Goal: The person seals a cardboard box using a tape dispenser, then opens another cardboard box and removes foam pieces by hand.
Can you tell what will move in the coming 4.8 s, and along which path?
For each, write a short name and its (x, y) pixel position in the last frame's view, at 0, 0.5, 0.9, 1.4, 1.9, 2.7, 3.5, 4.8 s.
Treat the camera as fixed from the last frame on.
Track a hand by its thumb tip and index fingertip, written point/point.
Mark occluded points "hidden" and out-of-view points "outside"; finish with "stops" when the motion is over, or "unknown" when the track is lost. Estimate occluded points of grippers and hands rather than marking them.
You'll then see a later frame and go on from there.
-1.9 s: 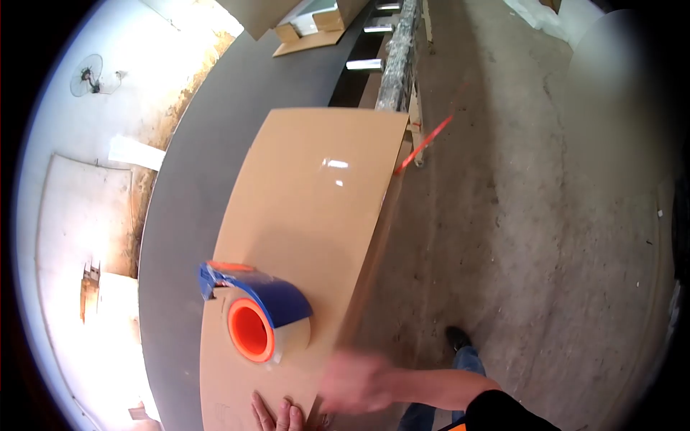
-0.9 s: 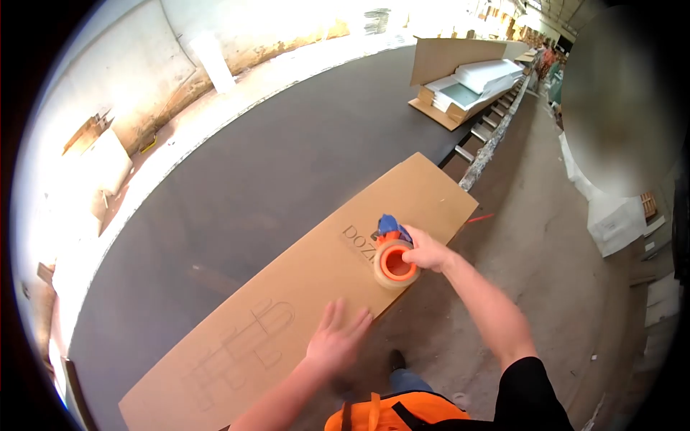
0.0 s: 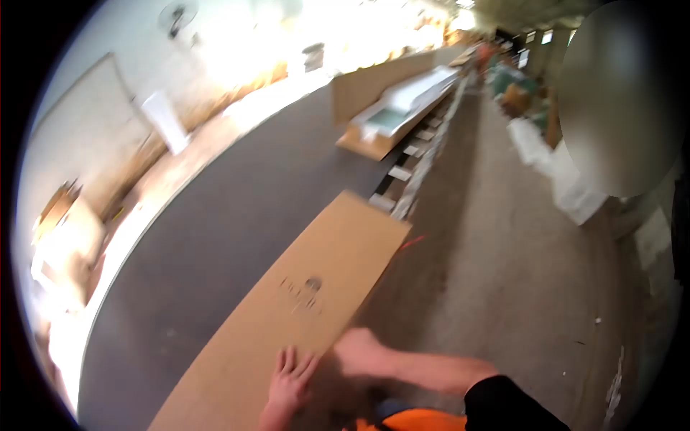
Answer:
long brown cardboard box: (264, 345) (240, 363) (240, 376) (221, 400) (199, 423) outside outside outside
blue and orange tape dispenser: (370, 353) (406, 388) (195, 386) outside outside outside outside outside
left hand: (310, 382)/(318, 358) outside/(234, 427) outside outside outside outside outside outside
right hand: (352, 363)/(353, 356) (403, 395)/(404, 382) (212, 412)/(202, 400) outside outside outside outside outside

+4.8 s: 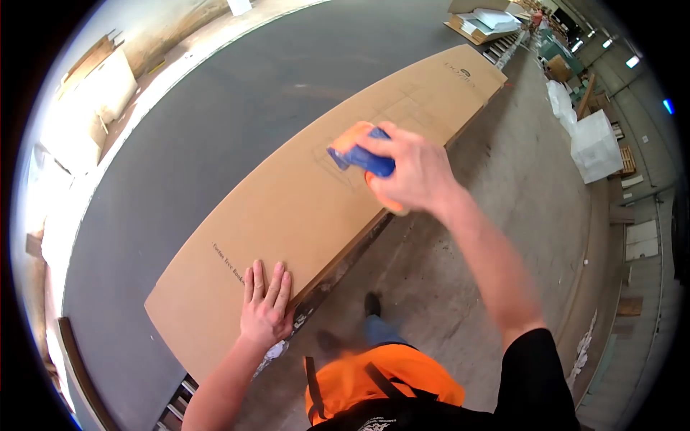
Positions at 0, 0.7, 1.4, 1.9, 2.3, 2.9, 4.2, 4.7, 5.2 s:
long brown cardboard box: (313, 199) (344, 177) (242, 274) (206, 300) (241, 271) (258, 232) (273, 234) stops
blue and orange tape dispenser: (369, 162) (422, 240) (255, 361) (198, 354) (267, 411) (192, 341) (331, 399) (286, 357) (269, 353)
left hand: (288, 310)/(286, 275) (282, 318)/(275, 285) (247, 358)/(207, 334) (197, 371)/(163, 351) (244, 353)/(213, 326) (248, 362)/(202, 332) (289, 387)/(303, 381) (187, 412)/(187, 413) (184, 408)/(178, 411)
right hand: (378, 172)/(363, 145) (395, 245)/(399, 237) (264, 369)/(249, 338) (202, 360)/(206, 351) (254, 393)/(255, 370) (194, 349)/(183, 328) (357, 399)/(333, 411) (326, 356)/(288, 366) (301, 358)/(273, 358)

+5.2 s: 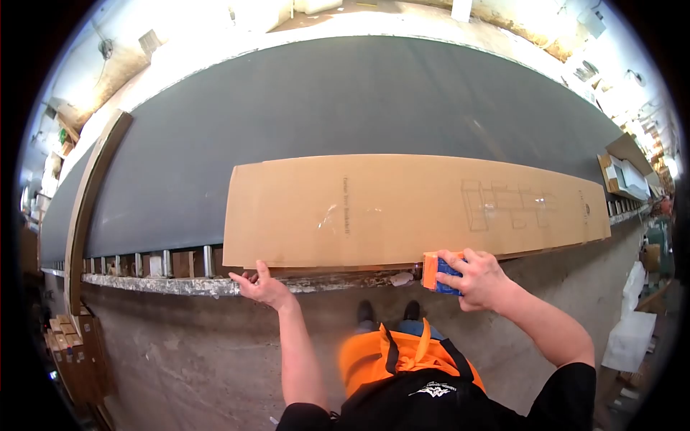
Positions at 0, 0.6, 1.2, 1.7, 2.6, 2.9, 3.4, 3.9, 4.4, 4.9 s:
long brown cardboard box: (415, 210) (419, 209) (454, 209) (478, 206) (481, 207) (471, 210) (444, 200) (403, 207) (369, 208) (366, 215)
blue and orange tape dispenser: (442, 273) (435, 270) (562, 256) (540, 262) (602, 247) (593, 253) (609, 283) (582, 246) (556, 233) (554, 231)
left hand: (253, 262)/(238, 259) (382, 264)/(371, 240) (415, 259)/(403, 226) (530, 259)/(538, 222) (589, 246)/(591, 220) (595, 241)/(594, 216) (544, 253)/(556, 227) (419, 276)/(413, 235) (229, 269)/(196, 255) (408, 248)/(373, 280)
right hand: (466, 290)/(445, 277) (453, 294)/(433, 275) (569, 270)/(565, 260) (566, 270)/(564, 264) (611, 253)/(610, 248) (598, 247)/(598, 242) (616, 286)/(606, 282) (587, 248)/(576, 226) (563, 227)/(550, 219) (558, 222)/(544, 209)

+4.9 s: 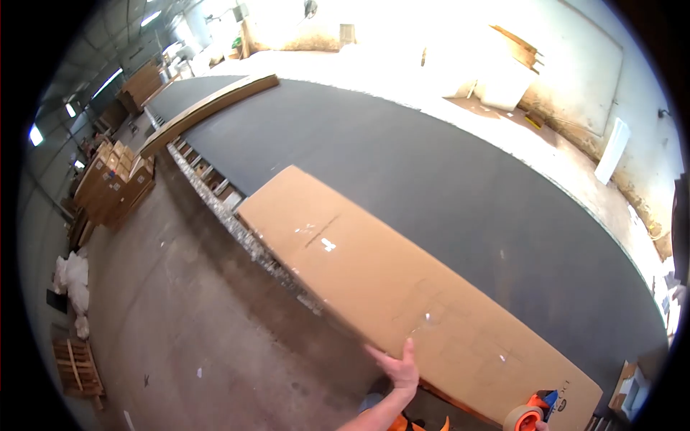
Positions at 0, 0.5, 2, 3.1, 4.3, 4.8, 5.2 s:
long brown cardboard box: (410, 302) (515, 298) (477, 392) (447, 329) (447, 397) (426, 406) (395, 401)
blue and orange tape dispenser: (532, 414) (534, 364) (472, 402) (466, 361) outside outside outside
left hand: (409, 343)/(365, 343) (473, 236)/(452, 216) outside outside outside outside outside
right hand: (543, 410)/(542, 392) (542, 366)/(551, 348) outside (463, 368)/(470, 361) outside outside outside

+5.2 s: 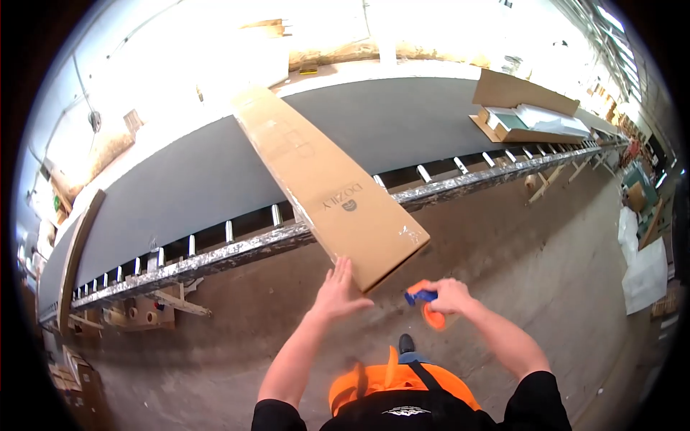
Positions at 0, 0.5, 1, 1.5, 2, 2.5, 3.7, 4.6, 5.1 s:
long brown cardboard box: (329, 183) (314, 187) (320, 180) (321, 186) (317, 190) (303, 201) (291, 194) (247, 180) (166, 175)
blue and orange tape dispenser: (427, 302) (380, 289) (384, 320) (425, 304) (359, 314) (274, 292) (390, 285) (337, 362) (282, 293)
left hand: (367, 300)/(346, 260) (364, 296)/(329, 256) (361, 292)/(350, 257) (375, 264)/(368, 238) (408, 253)/(395, 252) (399, 256)/(394, 252) (387, 256)/(391, 223) (343, 292)/(325, 297) (127, 312)/(120, 308)
right hand: (432, 307)/(424, 289) (381, 298)/(379, 284) (393, 320)/(388, 300) (448, 280)/(428, 266) (390, 300)/(392, 282) (279, 310)/(292, 289) (407, 278)/(402, 255) (336, 350)/(322, 335) (244, 273)/(244, 239)

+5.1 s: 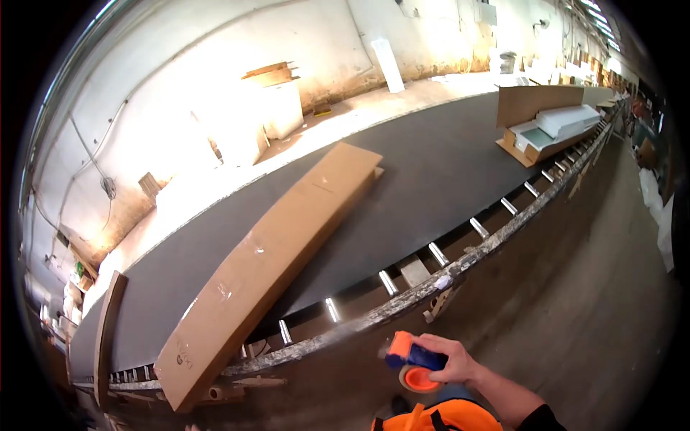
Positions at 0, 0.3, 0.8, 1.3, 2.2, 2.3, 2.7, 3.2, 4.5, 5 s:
long brown cardboard box: (264, 269) (251, 246) (251, 196) (257, 218) (268, 355) (266, 341) (283, 268) (313, 339) (296, 296) (220, 309)
blue and orange tape dispenser: (415, 362) (403, 293) (421, 348) (421, 348) (421, 348) (421, 348) (421, 348) (421, 348) (421, 348) (252, 340)
left hand: (213, 418)/(201, 414) (276, 320)/(260, 310) (278, 248)/(263, 244) (276, 262)/(262, 254) (293, 375)/(272, 387) (288, 363)/(267, 374) (249, 292)/(241, 292) (363, 419)/(342, 385) (349, 405)/(342, 381) (340, 403)/(336, 382)
right hand: (423, 368)/(413, 332) (397, 289)/(397, 257) (307, 187)/(310, 181) (321, 177)/(327, 173) (452, 289)/(458, 279) (451, 289)/(457, 279) (393, 298)/(409, 278) (381, 401)/(380, 361) (383, 365)/(385, 357) (250, 344)/(270, 339)

